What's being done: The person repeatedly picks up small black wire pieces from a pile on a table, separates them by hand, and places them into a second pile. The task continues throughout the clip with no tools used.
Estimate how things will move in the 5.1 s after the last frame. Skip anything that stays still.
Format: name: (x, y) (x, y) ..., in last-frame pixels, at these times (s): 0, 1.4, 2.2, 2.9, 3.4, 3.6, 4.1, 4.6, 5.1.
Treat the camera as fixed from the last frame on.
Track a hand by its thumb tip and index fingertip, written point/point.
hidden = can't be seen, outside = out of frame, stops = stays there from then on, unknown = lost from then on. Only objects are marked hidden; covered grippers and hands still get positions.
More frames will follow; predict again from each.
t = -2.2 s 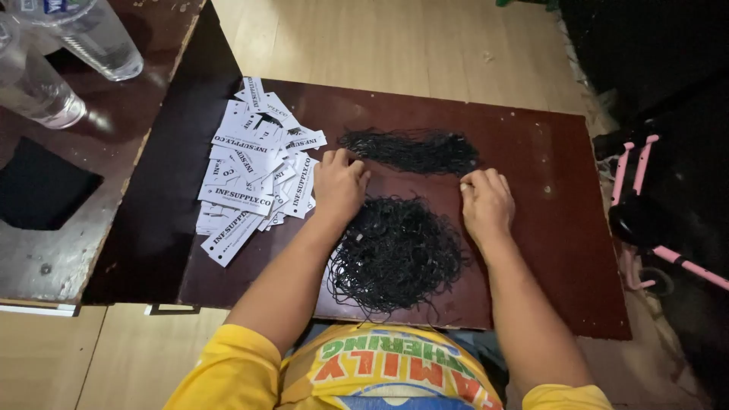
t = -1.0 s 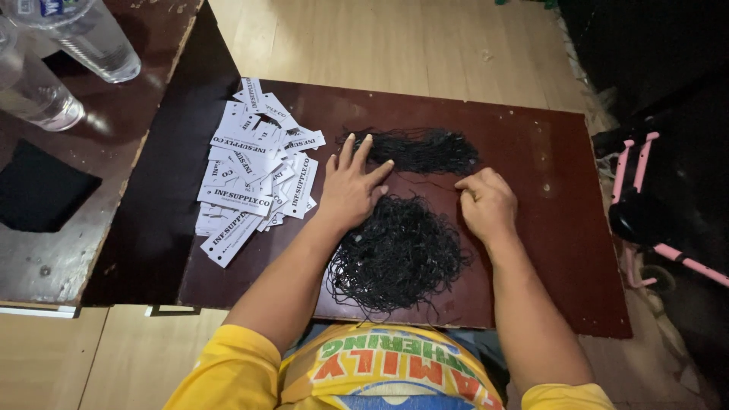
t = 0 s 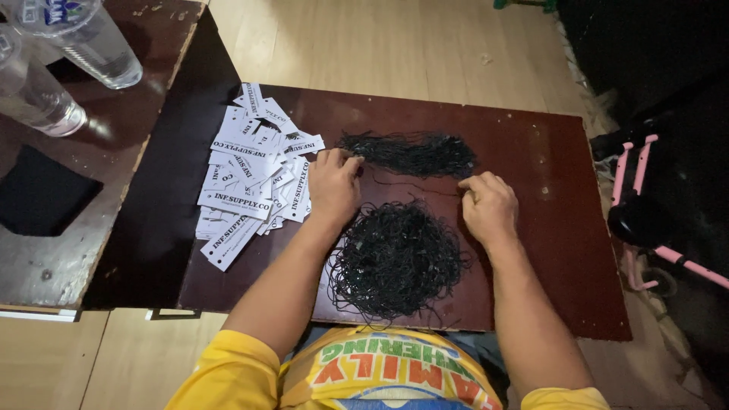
thin black string: hidden hidden hidden (409, 205) (427, 183) (424, 191) (419, 179) (400, 183) (391, 178)
left hand: (357, 172)/(361, 163) (373, 183)/(368, 161) (394, 195)/(398, 182) (406, 208)/(402, 199) (410, 191)/(412, 192) (427, 206)/(426, 162) (393, 174)/(393, 171) (369, 170)/(360, 171) (368, 174)/(359, 171)
right hand: (471, 195)/(461, 188) (460, 196)/(458, 182) (441, 210)/(441, 206) (427, 206)/(424, 202) (463, 180)/(467, 176) (437, 189)/(442, 187) (470, 182)/(473, 177) (453, 193)/(454, 188) (438, 193)/(423, 183)

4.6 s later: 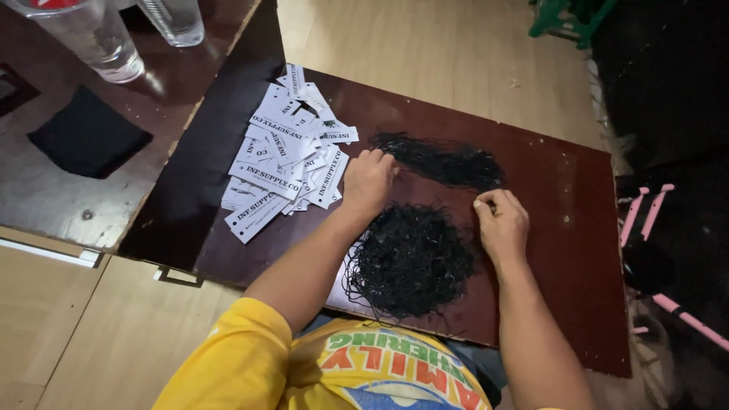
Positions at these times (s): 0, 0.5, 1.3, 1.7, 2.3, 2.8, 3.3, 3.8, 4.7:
left hand: (397, 168)/(388, 168) (396, 173)/(388, 168) (393, 173)/(382, 169) (393, 172)/(383, 169) (434, 180)/(438, 170) (454, 242)/(456, 240) (404, 283)/(403, 287) (416, 195)/(413, 187) (432, 196)/(435, 188)
right hand: (478, 204)/(479, 200) (462, 202)/(449, 190) (475, 203)/(470, 197) (475, 205)/(467, 196) (478, 203)/(473, 193) (473, 199)/(468, 190) (482, 200)/(473, 187) (452, 215)/(451, 208) (454, 211)/(460, 211)

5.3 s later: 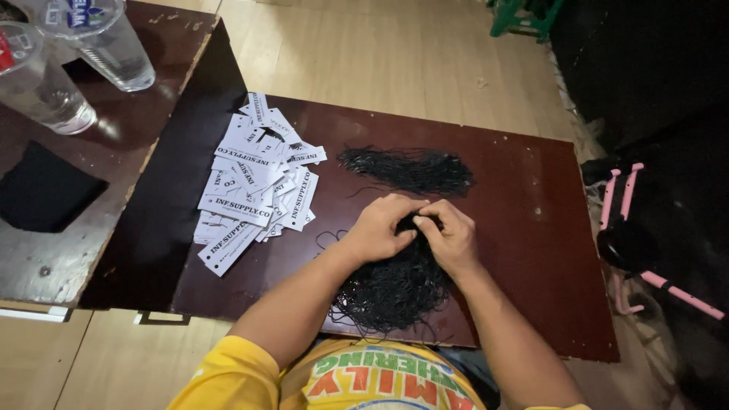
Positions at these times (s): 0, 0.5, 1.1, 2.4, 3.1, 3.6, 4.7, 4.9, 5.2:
tangled pile of black strings: (390, 277) (390, 277) (390, 277) (390, 277) (390, 277) (390, 277) (401, 267) (390, 260) (395, 264)
thin black string: (415, 220) (410, 214) hidden hidden hidden (378, 194) (423, 195) (423, 198) (418, 220)
left hand: (417, 234)/(426, 205) (406, 214)/(411, 205) (488, 267)/(486, 249) (496, 274)/(500, 268) (500, 256)/(501, 247) (379, 179)/(374, 164) (406, 256)/(404, 239) (409, 235)/(393, 214) (409, 274)/(396, 241)
right hand: (418, 216)/(420, 212) (417, 213)/(416, 209) (337, 210)/(344, 210) (301, 210)/(309, 222) (299, 216)/(301, 224) (374, 189)/(368, 188) (434, 162)/(434, 157) (437, 168)/(437, 162) (437, 217)/(432, 216)

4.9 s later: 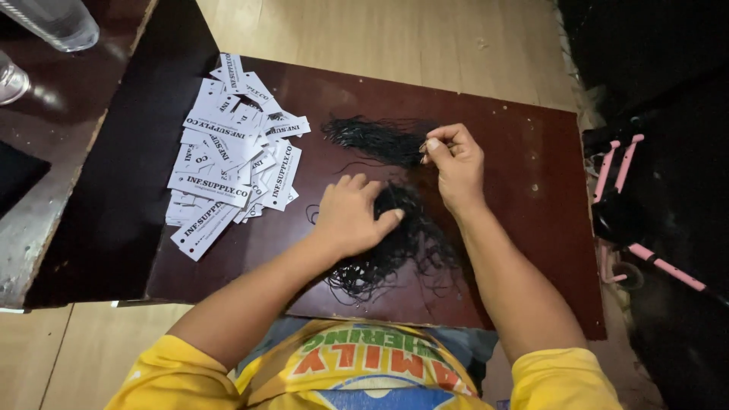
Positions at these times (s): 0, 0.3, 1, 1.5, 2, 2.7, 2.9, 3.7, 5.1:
thin black string: (415, 174) (409, 198) (404, 210) (419, 194) (414, 182) (404, 172) (410, 175) (399, 176) (395, 175)
left hand: (399, 215)/(383, 192) (399, 255)/(386, 220) (404, 216)/(391, 185) (405, 195)/(408, 197) (377, 181)/(373, 188) (364, 169)/(359, 167) (395, 195)/(387, 193) (351, 169)/(341, 168) (344, 170)/(345, 170)
right hand: (430, 141)/(431, 135) (430, 195)/(424, 194) (416, 213)/(412, 211) (442, 179)/(444, 174) (460, 176)/(461, 175) (452, 182)/(450, 181) (444, 185)/(443, 182) (449, 184)/(452, 181) (446, 188)/(440, 180)

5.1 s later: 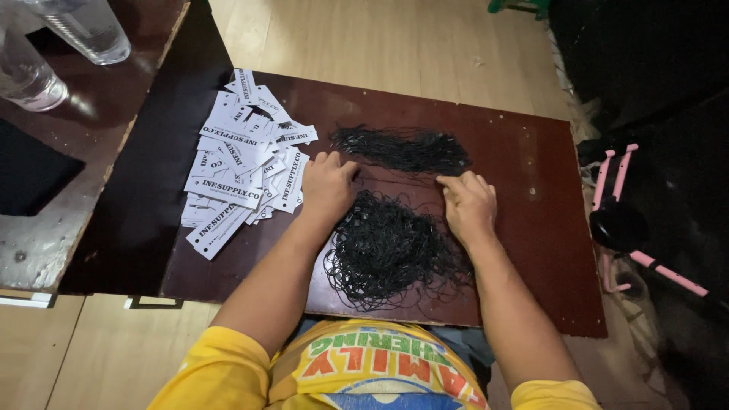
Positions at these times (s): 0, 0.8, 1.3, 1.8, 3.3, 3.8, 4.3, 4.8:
left hand: (349, 175)/(350, 174) (346, 181)/(344, 175) (344, 180)/(343, 175) (346, 180)/(343, 174) (323, 164)/(330, 151) (319, 153)/(326, 144) (332, 161)/(338, 153) (315, 145)/(317, 137)

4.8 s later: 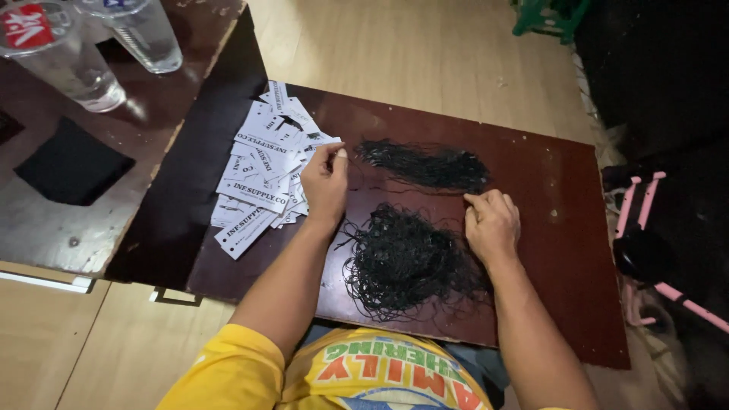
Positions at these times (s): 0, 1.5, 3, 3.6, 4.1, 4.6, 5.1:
thin black string: hidden hidden hidden hidden (401, 206) (425, 220) (444, 201)
left hand: (341, 155)/(344, 147) (385, 189)/(386, 186) (356, 171)/(358, 165) (377, 199)/(375, 195) (388, 201)/(382, 197) (424, 216)/(419, 217) (403, 197)/(399, 195)
right hand: (470, 210)/(467, 201) (467, 209)/(467, 197) (464, 204)/(460, 201) (460, 208)/(456, 205) (458, 208)/(454, 204) (425, 226)/(431, 203) (492, 198)/(488, 203)

